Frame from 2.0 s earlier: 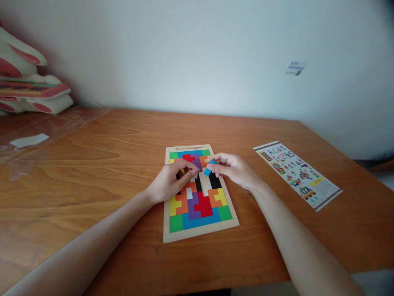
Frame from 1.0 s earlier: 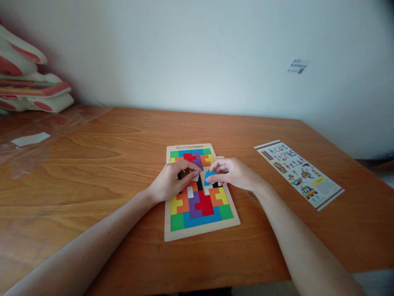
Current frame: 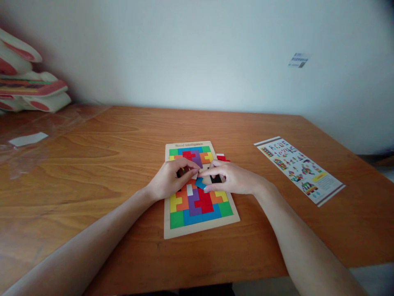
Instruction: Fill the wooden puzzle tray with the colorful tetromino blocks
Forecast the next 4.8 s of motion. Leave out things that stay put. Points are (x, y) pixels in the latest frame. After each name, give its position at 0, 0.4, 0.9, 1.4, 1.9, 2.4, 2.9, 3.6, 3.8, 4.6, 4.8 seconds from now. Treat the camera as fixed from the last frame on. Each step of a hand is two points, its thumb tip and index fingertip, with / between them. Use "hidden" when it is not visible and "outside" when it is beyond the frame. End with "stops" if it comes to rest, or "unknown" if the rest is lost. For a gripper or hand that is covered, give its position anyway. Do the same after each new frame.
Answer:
light blue puzzle block: (201, 183) (205, 181) (206, 183) (206, 182) (205, 177) (204, 173) (204, 173) (204, 177) (203, 178) (202, 173) (204, 172)
small white puzzle block: (195, 175) (195, 175) (196, 176) (197, 177) (197, 176) (198, 177) (199, 177) (204, 173) (202, 169) (196, 164) (196, 164)
right hand: (206, 191)/(197, 178) (202, 188)/(205, 177) (206, 168)/(205, 170) (203, 194)/(205, 178) (202, 185)/(205, 174) (201, 181)/(204, 170) (204, 168)/(205, 169) (205, 173)/(202, 171) (203, 170)/(202, 168) (202, 184)/(206, 170) (203, 180)/(203, 168)

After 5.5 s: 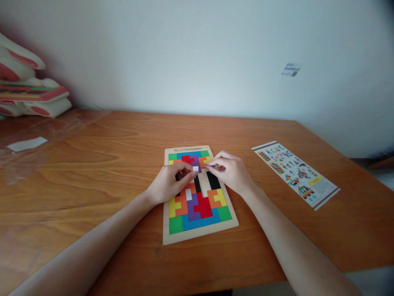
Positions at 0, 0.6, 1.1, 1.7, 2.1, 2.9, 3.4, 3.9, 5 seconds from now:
light blue puzzle block: (209, 164) (208, 164) (204, 170) stops
small white puzzle block: (195, 169) (190, 163) (192, 165) (191, 163) (192, 164) (193, 165) (192, 165) (191, 162) (191, 161)
left hand: (196, 174)/(193, 177) (194, 167)/(191, 170) (195, 169)/(191, 174) (194, 168)/(191, 172) (195, 168)/(191, 173) (194, 170)/(193, 172) (194, 168)/(193, 172) stops
right hand: (207, 167)/(208, 167) (202, 173)/(202, 171) (207, 174)/(203, 174) (199, 171)/(199, 170) (206, 171)/(204, 173) (207, 172)/(204, 173) (197, 180)/(198, 182) (188, 183)/(196, 176) (187, 196)/(195, 179)

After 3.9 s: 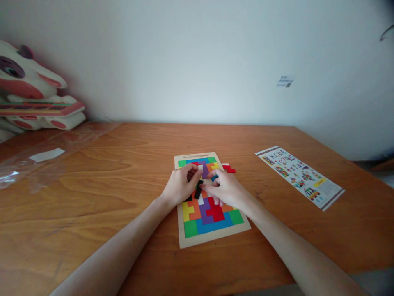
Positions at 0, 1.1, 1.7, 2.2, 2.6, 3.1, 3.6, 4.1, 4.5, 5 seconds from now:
black bar puzzle block: (199, 189) (203, 190) (212, 169) (202, 162) (204, 164) (208, 173) (205, 169) stops
small white puzzle block: hidden hidden hidden hidden hidden hidden (226, 170) (240, 171) hidden hidden
red puzzle block: (229, 169) (229, 169) (229, 169) (229, 169) (229, 169) (229, 169) (229, 169) (229, 169) (230, 168) (220, 177)
left hand: (202, 172)/(200, 176) (203, 171)/(200, 175) (205, 175)/(203, 177) (203, 170)/(199, 171) (203, 171)/(199, 173) (201, 180)/(203, 180) (200, 177)/(200, 176) stops
right hand: (198, 187)/(204, 181) (198, 200)/(205, 183) (205, 172)/(215, 175) (201, 183)/(206, 178) (205, 181)/(210, 178) (211, 188)/(214, 183) (222, 167)/(225, 165) (236, 164)/(235, 165) (229, 172)/(228, 165) (220, 174)/(218, 167)

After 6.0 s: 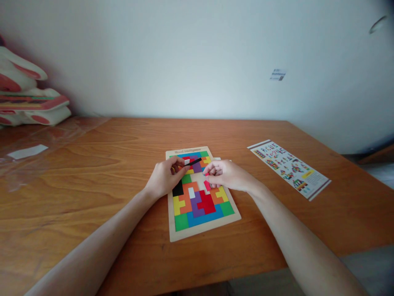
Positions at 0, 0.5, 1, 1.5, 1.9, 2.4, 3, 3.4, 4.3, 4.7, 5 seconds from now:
small white puzzle block: (187, 162) (187, 162) (187, 162) (188, 163) (188, 163) (189, 165) (199, 167) stops
black bar puzzle block: (194, 162) (194, 162) (194, 163) (195, 163) (195, 164) (196, 166) (196, 174) (197, 176) (197, 177) (185, 159) (185, 162)
small white puzzle block: (230, 161) (230, 162) (231, 162) (231, 163) (228, 163) (227, 164) (216, 160) hidden hidden hidden hidden
left hand: (187, 167)/(183, 167) (187, 168)/(183, 168) (187, 168)/(183, 168) (188, 168)/(184, 168) (189, 169)/(184, 169) (189, 169)/(184, 169) (191, 173)/(189, 174) (196, 183)/(200, 182) (194, 176)/(197, 175) (183, 156)/(183, 153) (181, 158)/(183, 155)
right hand: (205, 181)/(205, 176) (205, 184)/(207, 181) (210, 177)/(209, 177) (230, 161)/(231, 160) (227, 166)/(229, 163) (226, 165)/(228, 165) (214, 161)/(212, 160) (212, 163)/(208, 162) (212, 164)/(209, 161) (207, 167)/(206, 166) (194, 191)/(197, 180)

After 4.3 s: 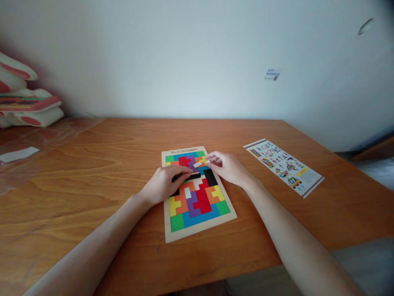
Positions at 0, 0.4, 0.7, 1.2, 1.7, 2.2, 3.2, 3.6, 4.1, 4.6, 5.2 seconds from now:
black bar puzzle block: (193, 177) (181, 159) (181, 163) (186, 168) (178, 157) (184, 159) (184, 159) (184, 159) (185, 160) (193, 170) (191, 173)
orange puzzle block: (187, 186) (187, 186) (187, 186) (186, 188) (204, 156) (220, 161) (215, 163) stops
small white puzzle block: (188, 192) (188, 192) (188, 192) (188, 192) (188, 192) (188, 192) (187, 193) (187, 191) (189, 188) (225, 154) hidden
left hand: (190, 176)/(193, 175) (179, 157)/(179, 154) (177, 159)/(179, 155) (182, 164)/(185, 162) (176, 155)/(177, 154) (181, 159)/(178, 156) (182, 160)/(177, 158) (182, 160)/(178, 159) (182, 160)/(177, 158) (189, 167)/(186, 166) (188, 170)/(188, 173)
right hand: (208, 164)/(205, 161) (203, 167)/(202, 166) (190, 191)/(193, 181) (189, 193)/(194, 184) (207, 157)/(208, 155) (223, 158)/(223, 156) (186, 198)/(189, 190) (187, 197)/(190, 188) (187, 192)/(192, 188) (224, 155)/(226, 159) (218, 160)/(224, 158)

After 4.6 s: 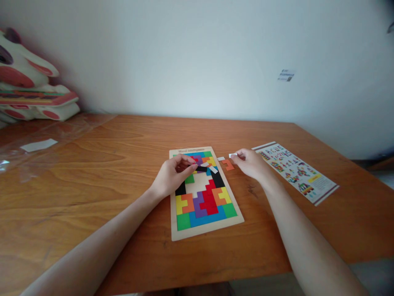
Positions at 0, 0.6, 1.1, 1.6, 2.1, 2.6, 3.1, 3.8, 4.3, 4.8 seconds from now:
black bar puzzle block: (201, 169) (199, 172) (201, 173) (202, 178) (200, 179) (200, 179) (200, 179) (200, 180) (200, 179) (191, 178)
green square puzzle block: (190, 179) (190, 179) (190, 179) (190, 179) (190, 179) (190, 179) (190, 186) (190, 186) (192, 183) (179, 154)
left hand: (197, 166)/(194, 164) (196, 169)/(195, 171) (197, 170)/(195, 172) (200, 178)/(199, 178) (195, 182)/(203, 174) (194, 185)/(200, 175) (196, 189)/(202, 178) (193, 192)/(192, 185) (198, 185)/(195, 183) (186, 152)/(182, 161)
right hand: (232, 156)/(233, 160) (226, 160)/(232, 159) (221, 164)/(224, 160) (215, 164)/(216, 164) (207, 181)/(206, 175) (205, 180)/(204, 177) (206, 179)/(204, 177) (204, 180)/(203, 177) (205, 180)/(206, 178) (195, 179)/(192, 179)

